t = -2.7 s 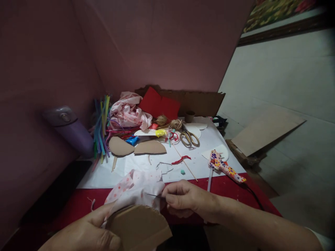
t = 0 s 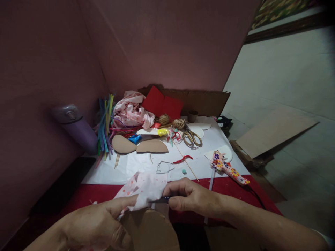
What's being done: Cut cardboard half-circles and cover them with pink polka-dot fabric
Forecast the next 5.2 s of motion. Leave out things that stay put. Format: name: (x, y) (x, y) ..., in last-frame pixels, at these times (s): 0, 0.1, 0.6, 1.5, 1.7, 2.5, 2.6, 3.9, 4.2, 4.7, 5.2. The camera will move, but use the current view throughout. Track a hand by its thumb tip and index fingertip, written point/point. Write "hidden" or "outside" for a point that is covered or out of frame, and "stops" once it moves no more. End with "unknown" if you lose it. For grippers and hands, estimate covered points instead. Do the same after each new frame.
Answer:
brown cardboard half-circle: (150, 231) (150, 232) (152, 231) (152, 228) (153, 228) (153, 228) (154, 227) (153, 203) (156, 186) (156, 186) (153, 184)
pink polka-dot fabric piece: (144, 190) (144, 191) (145, 191) (147, 190) (147, 190) (146, 190) (147, 189) (125, 212) (131, 194) (132, 196) (135, 197)
black thread snips: (163, 200) (163, 199) (167, 200) (172, 196) (171, 197) (169, 193) (169, 195) (168, 169) (171, 159) (172, 159) (189, 144)
left hand: outside/(154, 204) outside/(154, 204) outside/(159, 206) (132, 247)/(159, 207) (134, 249)/(159, 208) outside/(163, 203) (138, 246)/(161, 208) (145, 210)/(174, 180) (151, 189)/(174, 166) (151, 190)/(173, 170) (147, 186)/(169, 158)
right hand: (167, 204)/(165, 208) (168, 202)/(167, 208) (168, 207)/(168, 208) (176, 201)/(173, 203) (174, 202)/(169, 206) (171, 197)/(166, 199) (171, 199)/(167, 203) (171, 172)/(171, 178) (176, 162)/(174, 164) (176, 162)/(175, 165) (184, 146)/(181, 154)

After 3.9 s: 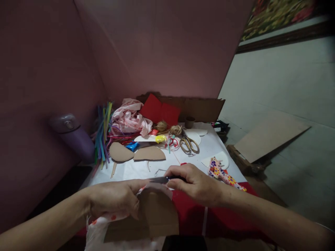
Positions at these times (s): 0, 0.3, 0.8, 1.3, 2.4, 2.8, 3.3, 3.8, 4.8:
brown cardboard half-circle: (149, 217) (152, 198) (152, 198) (149, 196) hidden hidden hidden hidden hidden
pink polka-dot fabric piece: (120, 227) (127, 208) (127, 209) (131, 211) (151, 194) (158, 188) (159, 189) (157, 201) (203, 167)
black thread snips: (165, 180) (167, 169) (169, 169) (185, 154) (190, 154) (177, 214) (186, 207) (175, 220) (237, 184)
left hand: (140, 225)/(170, 192) (147, 201)/(170, 176) (147, 202)/(169, 181) (143, 199)/(165, 168) unknown
right hand: (167, 183)/(168, 189) (172, 173)/(171, 175) (172, 173)/(171, 175) (180, 156)/(177, 164) (183, 169)/(173, 158) (180, 194)/(169, 185) (194, 183)/(183, 179) (181, 198)/(172, 191) (232, 173)/(229, 167)

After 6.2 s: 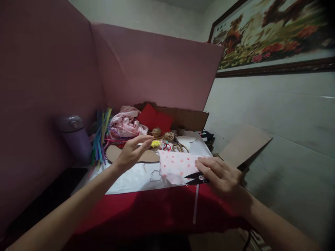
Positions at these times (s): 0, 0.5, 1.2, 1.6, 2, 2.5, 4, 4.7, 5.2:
pink polka-dot fabric piece: (179, 168) (154, 169) (145, 164) (144, 163) (144, 162) (145, 162) (148, 165) (148, 171) (146, 160)
black thread snips: (197, 178) (164, 181) (186, 174) (185, 176) (186, 176) (186, 176) (191, 178) (191, 179) (195, 164)
left hand: (153, 141)/(156, 139) (148, 170)/(164, 160) (137, 168)/(148, 159) (137, 166)/(146, 159) (138, 167)/(146, 158) (137, 167)/(146, 159) (139, 168)/(150, 160) (140, 171)/(154, 168) (142, 145)/(140, 137)
right hand: (204, 168)/(196, 165) (173, 167)/(165, 165) (189, 172)/(186, 175) (188, 173)/(185, 176) (188, 173)/(185, 176) (187, 172)/(185, 176) (188, 174)/(188, 178) (187, 176)/(186, 178) (184, 162)/(181, 170)

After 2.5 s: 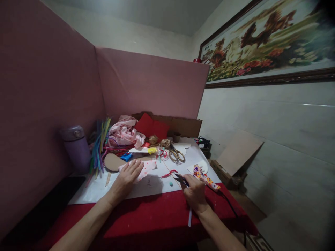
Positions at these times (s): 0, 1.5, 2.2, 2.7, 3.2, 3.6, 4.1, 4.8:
brown cardboard half-circle: hidden hidden hidden (138, 150) (144, 170) (146, 173) stops
pink polka-dot fabric piece: (142, 169) (145, 171) (145, 175) (143, 165) (150, 184) (153, 183) (150, 178) (150, 178)
black thread snips: (181, 181) (186, 182) (186, 182) (187, 166) (180, 190) (176, 183) (176, 180) (175, 177)
left hand: (134, 174)/(143, 165) (136, 174)/(147, 166) (137, 176)/(150, 172) (139, 151)/(137, 144) (145, 167)/(145, 166) (148, 171)/(143, 164) (140, 171)/(138, 161) (143, 171)/(139, 161)
right hand: (181, 176)/(180, 181) (183, 178)/(183, 182) (181, 180)/(181, 182) (177, 165)/(175, 173) (171, 184)/(165, 198) (165, 180)/(165, 189) unknown

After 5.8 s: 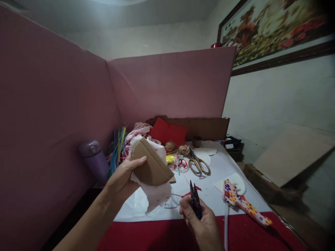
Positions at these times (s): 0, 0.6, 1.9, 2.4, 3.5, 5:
brown cardboard half-circle: (151, 165) (164, 189) (162, 193) (150, 191) (148, 165) (152, 167)
pink polka-dot fabric piece: (152, 178) (167, 202) (160, 198) (153, 197) (146, 178) (153, 173)
black thread snips: (195, 200) (189, 200) (188, 204) (201, 210) (194, 192) (199, 190)
left hand: (149, 158)/(147, 144) (147, 168)/(164, 167) (157, 189)/(162, 176) (142, 191)/(144, 184) (140, 154)/(144, 144) (147, 167)/(148, 160)
right hand: (183, 197)/(183, 204) (176, 199)/(180, 199) (177, 205)/(179, 207) (186, 200)/(186, 205) (183, 189)/(178, 196) (183, 187)/(186, 191)

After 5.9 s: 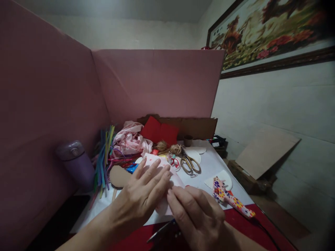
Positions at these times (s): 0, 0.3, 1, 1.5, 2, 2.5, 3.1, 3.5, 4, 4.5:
brown cardboard half-circle: hidden hidden (163, 171) (158, 181) (157, 185) (154, 192) (158, 240) (163, 234) (163, 243) (145, 211)
pink polka-dot fabric piece: (160, 180) (161, 201) (147, 182) (147, 183) (144, 184) (144, 183) (154, 219) (164, 219) (164, 236) (142, 219)
black thread snips: (163, 231) (216, 225) (186, 168) (181, 179) (178, 192) (172, 198) (156, 209) (172, 167) (155, 198) (180, 192)
left hand: (159, 193)/(174, 175) (121, 199)/(151, 169) (117, 167)/(153, 166) (150, 192)/(145, 186) (151, 192)/(151, 189) (151, 188)/(147, 178) (167, 216)/(167, 207) (161, 234)/(168, 202) (163, 249)/(171, 229) (146, 206)/(151, 201)
right hand: (179, 206)/(169, 193) (194, 193)/(183, 190) (171, 174)/(170, 168) (165, 182)/(169, 181) (162, 190)/(166, 192) (162, 196)/(162, 197) (166, 207)/(157, 200) (172, 169)/(168, 169) (159, 197)/(154, 196) (172, 190)/(173, 212)

